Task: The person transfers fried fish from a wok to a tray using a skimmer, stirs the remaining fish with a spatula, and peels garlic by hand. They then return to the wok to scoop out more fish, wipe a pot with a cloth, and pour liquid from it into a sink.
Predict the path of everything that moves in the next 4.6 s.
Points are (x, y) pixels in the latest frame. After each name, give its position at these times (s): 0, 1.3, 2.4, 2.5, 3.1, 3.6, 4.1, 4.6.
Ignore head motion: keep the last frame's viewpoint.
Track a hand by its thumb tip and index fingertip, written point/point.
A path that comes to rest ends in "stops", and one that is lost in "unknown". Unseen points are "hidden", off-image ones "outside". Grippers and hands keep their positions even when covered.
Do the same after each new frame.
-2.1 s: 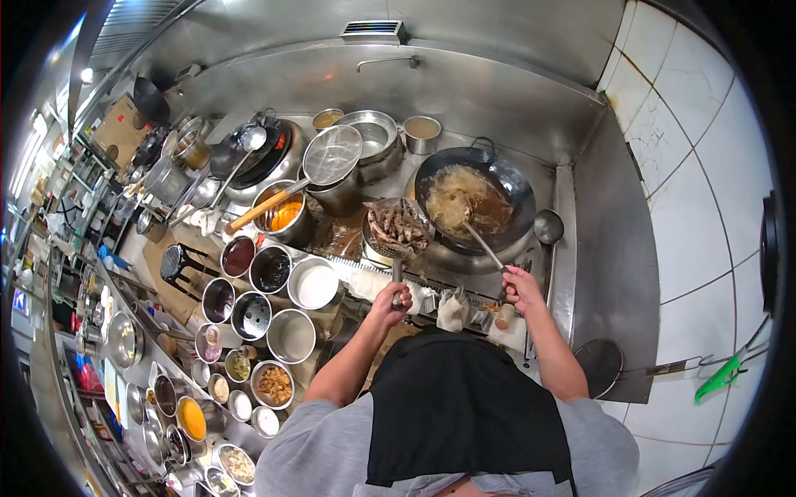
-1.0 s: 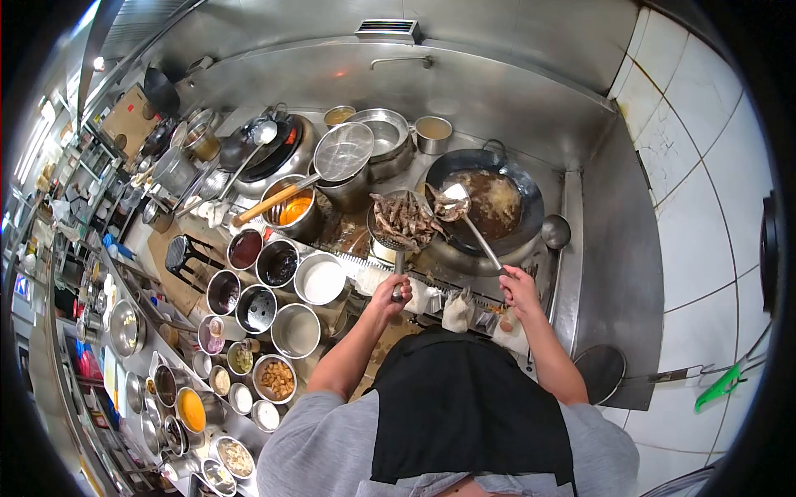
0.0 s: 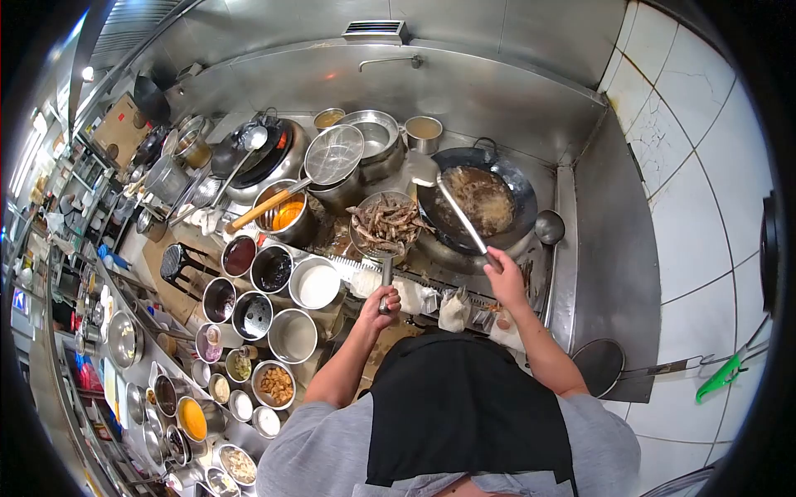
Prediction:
metal wok spatula: (454, 207) (468, 218) (458, 216) (445, 221) (532, 213) (504, 239) (483, 243) (475, 232)
left hand: (390, 287)/(387, 293) (391, 281)/(388, 287) (390, 281)/(387, 283) (389, 284)/(385, 286) (387, 301)/(382, 305) (388, 303)/(385, 306) (392, 300)/(388, 303) (392, 297)/(389, 299)
right hand: (488, 266)/(492, 249) (496, 261)/(495, 250) (494, 273)/(496, 257) (492, 277)/(493, 260) (542, 258)/(546, 245) (536, 275)/(536, 265) (522, 282)/(519, 275) (513, 272)/(510, 264)

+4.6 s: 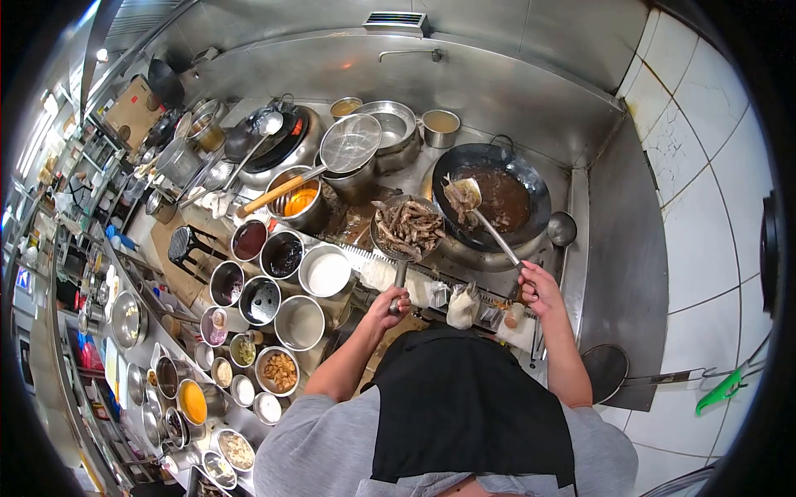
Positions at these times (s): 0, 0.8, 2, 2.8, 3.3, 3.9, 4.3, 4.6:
metal-handled skimmer with fried seafood: (405, 231) (397, 228) (406, 231) (394, 237) stops
metal wok spatula: (490, 229) (448, 228) (478, 226) (425, 238) (435, 242) (541, 311) (537, 299) (537, 299)
left hand: (403, 289)/(400, 291) (403, 283)/(398, 283) (401, 288)/(398, 292) (391, 294)/(388, 296) (387, 293)/(385, 294) (379, 286)/(372, 276) (338, 236)/(332, 225) (279, 205)/(273, 191)
right hand: (526, 271)/(523, 263) (487, 288)/(489, 268) (512, 277)/(510, 266) (465, 293)/(466, 274) (464, 305)/(467, 287) (531, 358)/(544, 347) (516, 346)/(529, 327) (542, 351)/(557, 336)

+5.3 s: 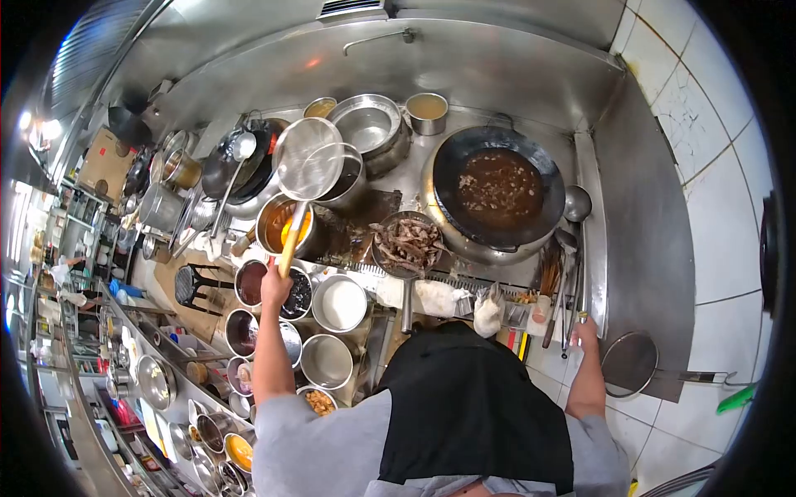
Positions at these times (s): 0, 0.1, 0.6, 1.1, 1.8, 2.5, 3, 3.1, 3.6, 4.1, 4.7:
wooden-handled mesh strainer: (306, 174) (283, 184) (279, 224) stops
long steel ladle: (582, 232) (582, 232) (582, 218) (617, 194) (578, 157) (543, 146) (508, 133) (492, 125) (418, 101) (388, 93) (356, 83)
white folded cloth: (488, 312) (488, 312) (488, 312) (493, 307) (481, 288) (502, 264) (471, 261) (459, 260) (409, 238) (386, 223) (362, 204)
black wok: (499, 186) (499, 186) (499, 186) (499, 186) (499, 186) (498, 192) (467, 194) (453, 191) (392, 169) (370, 164) (352, 149)
left hand: (286, 277)/(279, 269) (283, 292)/(275, 285) (335, 297)/(323, 281) (499, 319)/(491, 290) (472, 266)/(488, 270) (491, 247)/(488, 245) (455, 247)/(454, 244) (441, 245)/(440, 242) (386, 225)/(388, 224) (364, 214)/(368, 211) (342, 198)/(348, 192)
right hand: (576, 326)/(579, 319) (577, 318)/(579, 312) (576, 276)/(578, 271) (607, 271)/(607, 265) (598, 231)/(604, 210) (590, 203)/(583, 176) (566, 194)/(556, 163) (552, 188)/(542, 156) (467, 142)/(449, 121) (415, 118)/(399, 93) (365, 91)/(350, 78)

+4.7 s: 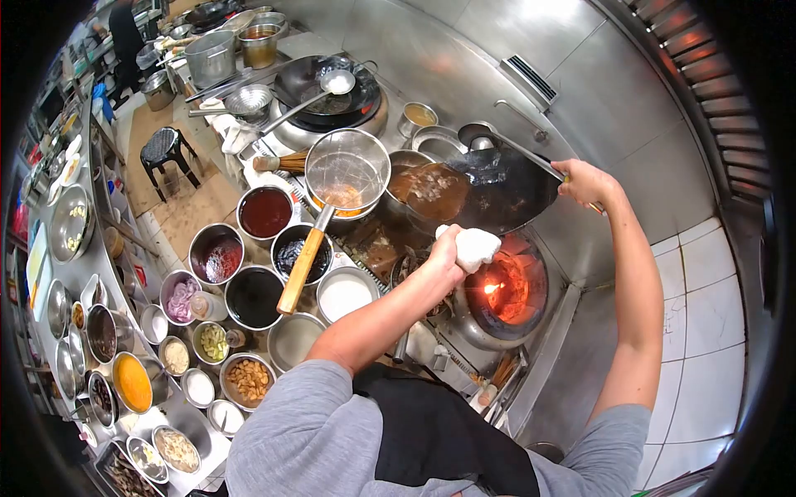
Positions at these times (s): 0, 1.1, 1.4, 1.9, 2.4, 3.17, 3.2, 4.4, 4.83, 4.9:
long steel ladle: (511, 147) (588, 255) (555, 325) (534, 217) (466, 188) (581, 320) (580, 326) (581, 333) (569, 351) (568, 352)
white folded cloth: (474, 247) (486, 335) (495, 344) (465, 375) (465, 378) (465, 378) (465, 378) (494, 340) (488, 309) (488, 301)
black wok: (479, 193) (515, 283) (522, 291) (522, 288) (522, 288) (522, 288) (522, 288) (528, 295) stops
left hand: (462, 229)/(470, 229) (487, 316)/(487, 312) (494, 328)/(492, 323) (470, 384)/(467, 362) (410, 358)/(401, 340) (458, 375)/(454, 358) (458, 380)/(455, 361) (498, 321)/(489, 323) (483, 317)/(482, 308) (482, 308)/(480, 299)
right hand: (567, 192)/(555, 166) (590, 330)/(601, 305) (543, 396)/(554, 376) (536, 269)/(536, 258) (484, 194)/(486, 199) (583, 364)/(582, 359) (582, 371)/(580, 365) (551, 398)/(567, 382) (534, 421)/(549, 404) (532, 421)/(547, 404)

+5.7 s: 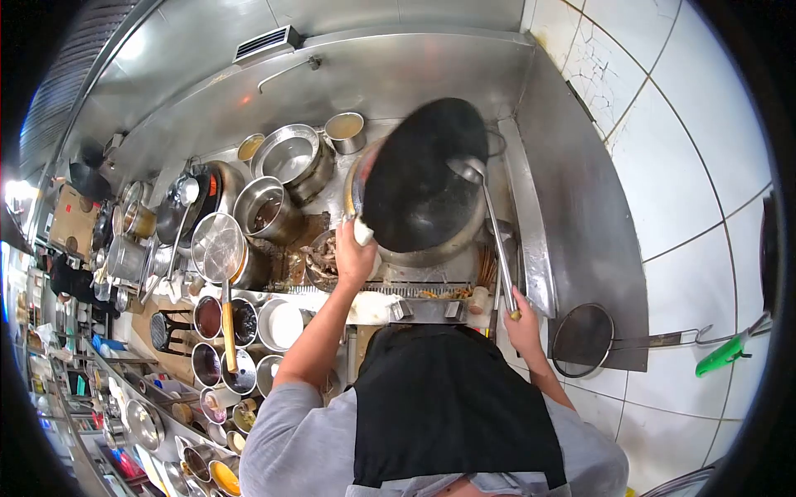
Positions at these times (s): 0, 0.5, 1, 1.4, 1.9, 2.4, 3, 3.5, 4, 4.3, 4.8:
long steel ladle: (486, 200) (510, 228) (501, 241) stops
white folded cloth: (362, 232) (421, 258) (426, 310) (423, 302) stops
black wok: (424, 175) (412, 189) stops
white paper towel: hidden hidden hidden hidden hidden hidden outside (290, 485) (275, 419) (275, 389) (281, 308)
white paper towel: hidden hidden hidden hidden hidden hidden hidden hidden hidden (256, 388) (271, 335)
left hand: (370, 242)/(358, 225) (410, 244)/(404, 248) (437, 311)/(419, 292) (368, 424)/(355, 419) outside outside outside (282, 479)/(280, 478) (261, 420)/(257, 417) (263, 388)/(253, 386) (264, 334)/(264, 329)
right hand: (507, 315)/(516, 288) (509, 309)/(519, 288) (488, 304)/(489, 281) (382, 381)/(378, 377) outside unknown

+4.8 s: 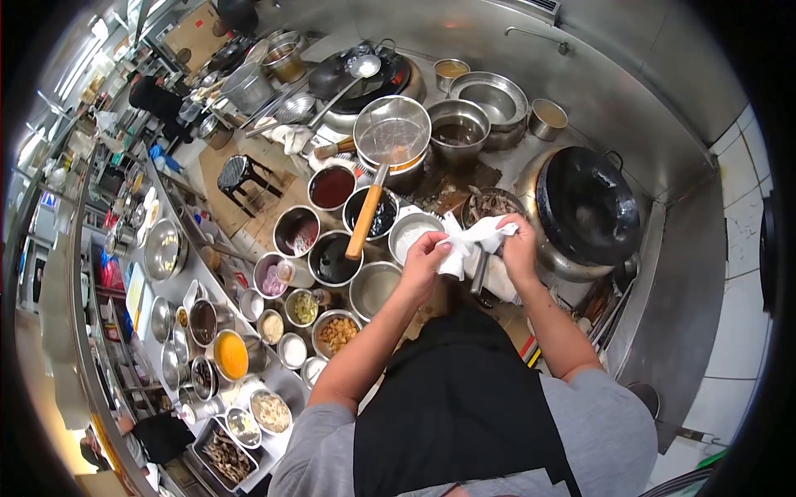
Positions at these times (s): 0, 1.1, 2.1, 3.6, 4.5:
deep steel oil pot: (458, 130) (456, 126) (465, 133) (268, 466) outside
white paper towel: (490, 232) (482, 110) (495, 125) (272, 436) outside
white paper towel: (453, 250) (444, 146) (443, 148) outside outside
left hand: (447, 244)/(446, 239) (438, 144)/(439, 144) (445, 150)/(439, 155) outside outside
right hand: (506, 226)/(500, 226) (483, 105)/(479, 107) (492, 122)/(495, 121) (258, 425)/(258, 423) outside

